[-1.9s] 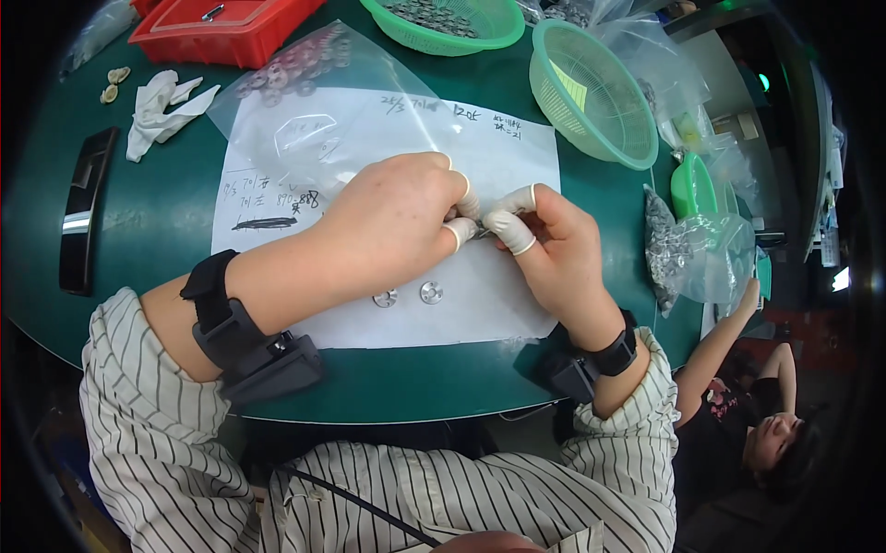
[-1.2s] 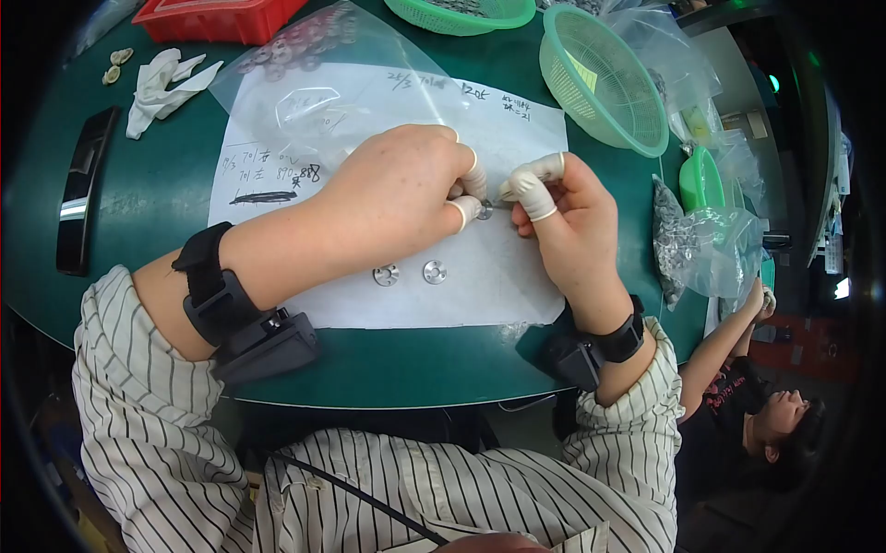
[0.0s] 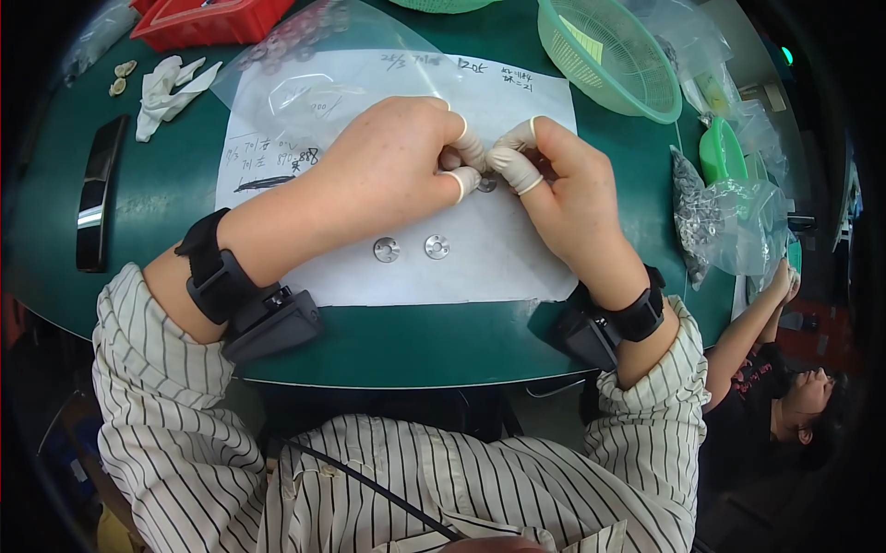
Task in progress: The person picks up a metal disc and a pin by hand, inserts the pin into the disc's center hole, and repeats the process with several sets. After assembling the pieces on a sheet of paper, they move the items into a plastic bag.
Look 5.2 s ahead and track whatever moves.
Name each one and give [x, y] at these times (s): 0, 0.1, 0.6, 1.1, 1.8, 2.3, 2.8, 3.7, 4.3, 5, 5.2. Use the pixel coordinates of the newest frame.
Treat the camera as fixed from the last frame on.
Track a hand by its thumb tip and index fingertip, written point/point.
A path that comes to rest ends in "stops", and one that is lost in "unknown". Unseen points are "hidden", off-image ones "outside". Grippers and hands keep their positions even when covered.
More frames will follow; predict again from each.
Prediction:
thin metal pin: [503, 174] [503, 173] [507, 159] [510, 144] [497, 172] [503, 181] hidden hidden hidden hidden hidden
left hand: [459, 173]/[467, 158] [459, 169]/[464, 158] [453, 153]/[463, 138] [449, 174]/[462, 159] [461, 186]/[475, 172] [465, 185]/[476, 170] [457, 181]/[470, 166] [461, 186]/[472, 170] [463, 180]/[468, 165] [455, 178]/[460, 162] [439, 209]/[442, 190]
right hand: [492, 158]/[505, 156] [502, 153]/[511, 153] [484, 162]/[494, 161] [511, 133]/[518, 138] [502, 154]/[509, 154] [504, 165]/[515, 164] [500, 169]/[514, 166] [495, 182]/[511, 175] [499, 163]/[504, 162] [485, 164]/[500, 161] [493, 155]/[504, 157]

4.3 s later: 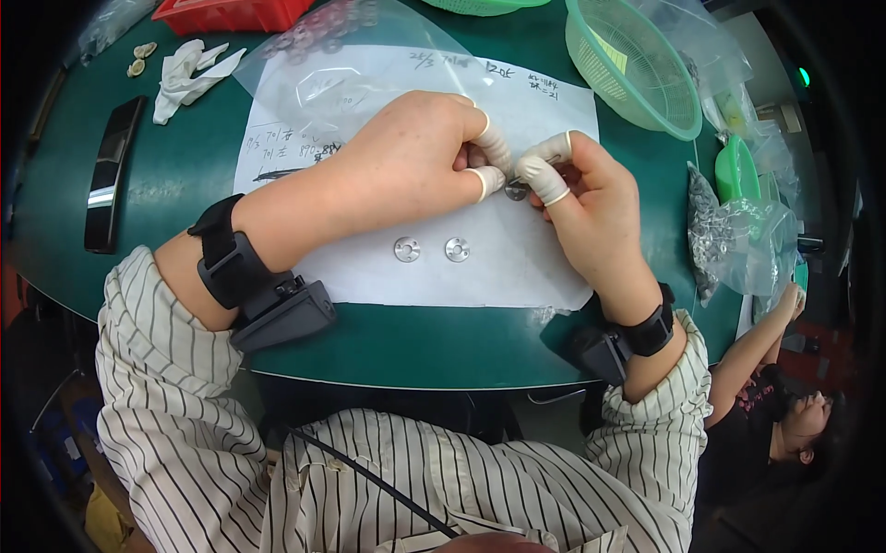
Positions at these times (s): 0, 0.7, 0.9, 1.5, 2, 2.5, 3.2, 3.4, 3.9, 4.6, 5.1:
thin metal pin: hidden hidden hidden hidden hidden [506, 191] [502, 203] [500, 206] [511, 192] [525, 172] [509, 191]
silver metal disc: [457, 249] [457, 249] [457, 249] [490, 200] [496, 202] [499, 201] [502, 201] [496, 205] hidden hidden [495, 199]
left hand: [486, 179]/[492, 165] [480, 176]/[485, 162] [462, 205]/[465, 187] [462, 195]/[469, 179] [470, 193]/[482, 176] [473, 196]/[473, 176] [474, 190]/[471, 171] [472, 190]/[470, 173] [463, 184]/[471, 172] [473, 202]/[481, 185] [465, 190]/[474, 179]
right hand: [523, 165]/[527, 164] [509, 165]/[523, 163] [517, 157]/[528, 159] [524, 164]/[533, 168] [503, 187]/[521, 183] [509, 175]/[517, 178] [505, 178]/[518, 175] [506, 189]/[516, 188] [492, 198]/[507, 189] [538, 150]/[537, 159] [514, 171]/[526, 172]

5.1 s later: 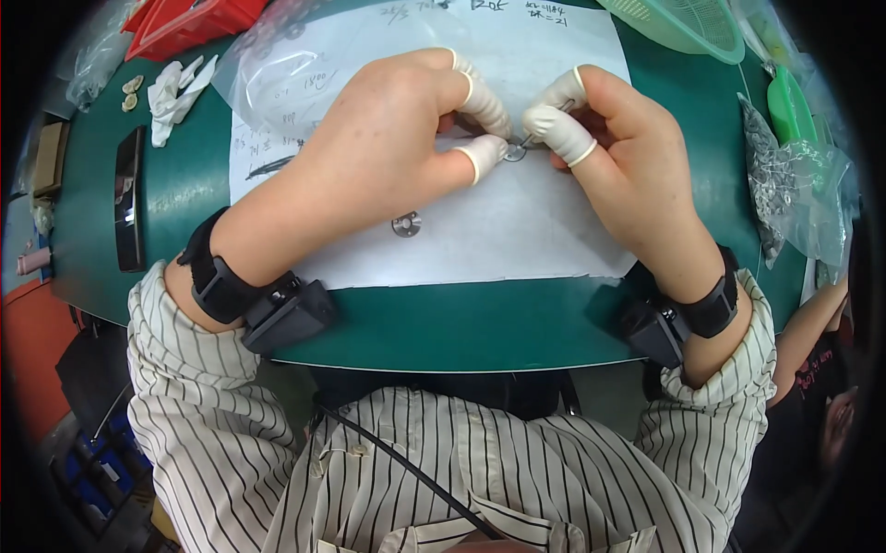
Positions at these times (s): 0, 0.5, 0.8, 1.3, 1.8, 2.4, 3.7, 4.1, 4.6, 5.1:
thin metal pin: [530, 140] [536, 126] [539, 118] [540, 129] [541, 140] hidden [563, 71] [551, 56] [524, 53] [526, 52]
left hand: [479, 145]/[488, 131] [483, 141]/[489, 119] [492, 143]/[492, 114] [498, 139]/[493, 97] [501, 139]/[500, 100] [495, 136]/[489, 103] [427, 270]/[421, 163] [433, 260]/[417, 137] unknown
right hand: [531, 114]/[548, 115] [524, 124]/[546, 115] [531, 105]/[547, 104] [516, 118]/[532, 106] [541, 119]/[554, 119] [517, 139]/[536, 133] [562, 37]/[564, 55] [558, 29]/[559, 48] [531, 26]/[532, 44] [522, 25]/[525, 43]

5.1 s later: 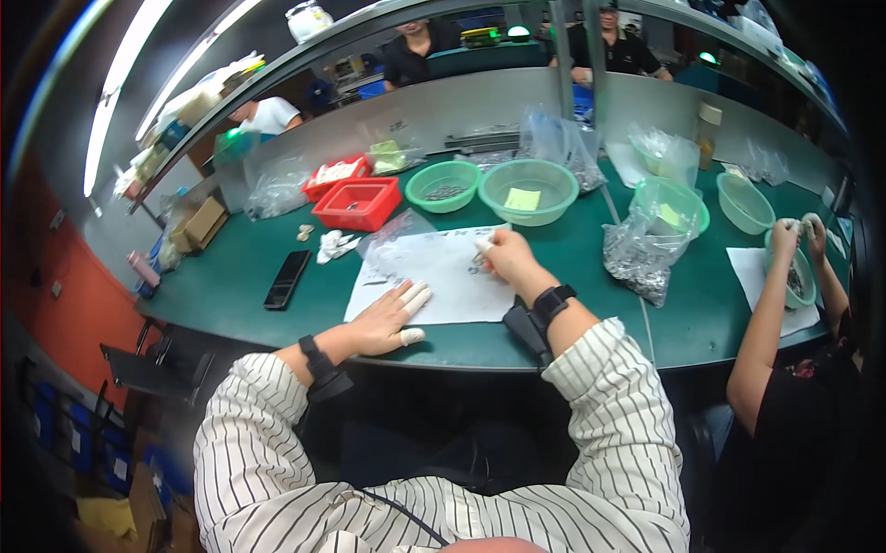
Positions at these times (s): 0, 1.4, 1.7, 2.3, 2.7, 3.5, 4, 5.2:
thin metal pin: [478, 254] [464, 290] [457, 300] [459, 303] [461, 296] [458, 298] [456, 299] [467, 286]
silver metal disc: hidden [448, 305] [450, 309] [454, 308] [455, 303] [456, 305] [456, 305] [463, 293]
left hand: [422, 339]/[426, 293] [439, 302]/[441, 299] [439, 306]/[444, 304] [441, 305]/[443, 306] [444, 301]/[447, 300] [442, 296]/[446, 296] [436, 288]/[444, 288] [444, 308]/[447, 302]
right hand: [473, 241]/[478, 250] [461, 279]/[467, 280] [456, 292]/[461, 291] [457, 296]/[462, 290] [459, 290]/[463, 288] [456, 298]/[462, 294] [453, 292]/[458, 291] [469, 276]/[473, 276]

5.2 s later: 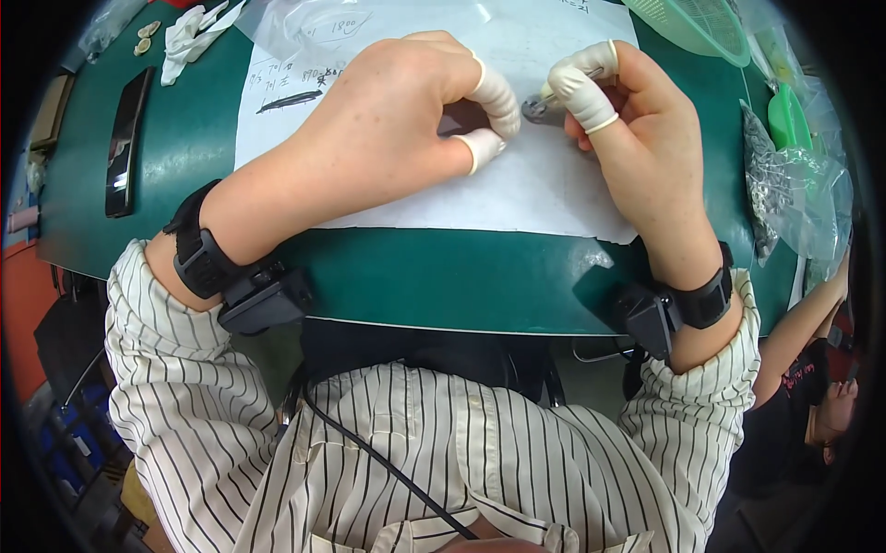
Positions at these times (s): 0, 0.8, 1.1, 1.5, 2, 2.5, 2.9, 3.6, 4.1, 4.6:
thin metal pin: [545, 98] [541, 125] [543, 126] hidden hidden hidden hidden hidden hidden [538, 112]
left hand: [479, 134]/[490, 120] [497, 141]/[504, 120] [500, 132]/[506, 115] [492, 126]/[506, 113] [487, 119]/[508, 106] [494, 116]/[515, 107] [492, 101]/[507, 89] [497, 95]/[520, 86] [497, 131]/[512, 114] [495, 130]/[510, 112]
right hand: [563, 80]/[563, 79] [541, 95]/[552, 98] [547, 103]/[556, 102] [538, 115]/[560, 113] [536, 116]/[550, 113] [541, 116]/[557, 114] [539, 100]/[546, 103] [531, 108]/[550, 98] [547, 82]/[558, 89] [541, 82]/[553, 88]

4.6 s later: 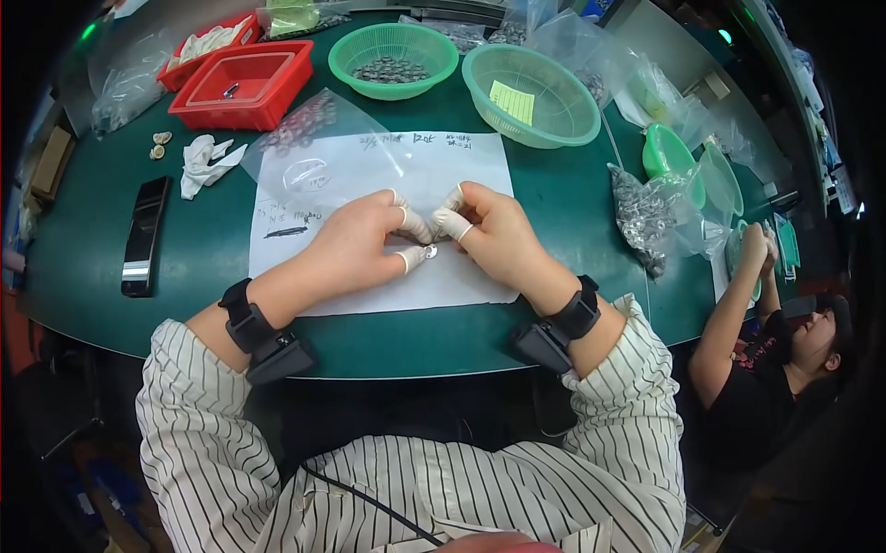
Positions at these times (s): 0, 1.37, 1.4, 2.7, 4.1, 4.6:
thin metal pin: [439, 235] hidden hidden [436, 233] [466, 175] [463, 170]
silver metal disc: [429, 250] [426, 260] [425, 258] [426, 253] [419, 250] [341, 271]
left hand: [413, 253]/[421, 239] [397, 256]/[403, 245] [397, 255]/[404, 244] [400, 247]/[410, 236] [409, 251]/[413, 239] [341, 222]/[343, 206]
right hand: [438, 214]/[447, 216] [425, 240]/[436, 233] [425, 239]/[436, 232] [432, 226]/[440, 223] [477, 159]/[472, 163] [473, 155]/[468, 160]

